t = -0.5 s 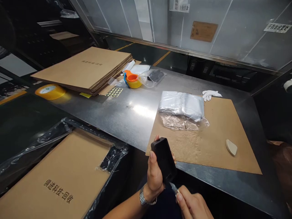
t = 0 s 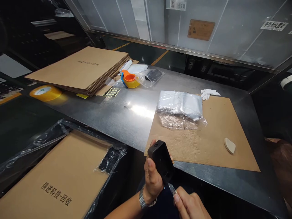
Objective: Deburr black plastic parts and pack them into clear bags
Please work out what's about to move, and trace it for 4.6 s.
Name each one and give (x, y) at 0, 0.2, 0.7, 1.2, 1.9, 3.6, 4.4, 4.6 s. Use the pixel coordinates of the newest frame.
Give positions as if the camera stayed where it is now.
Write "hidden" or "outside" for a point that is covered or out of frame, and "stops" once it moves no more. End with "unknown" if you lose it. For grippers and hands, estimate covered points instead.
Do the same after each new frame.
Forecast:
black plastic part: (158, 159) (156, 159) (152, 158) (151, 159) (159, 158) (162, 158) (178, 172) (178, 172)
utility knife with pale handle: hidden hidden (173, 188) (171, 188) (181, 182) (182, 184) (178, 182) (180, 180)

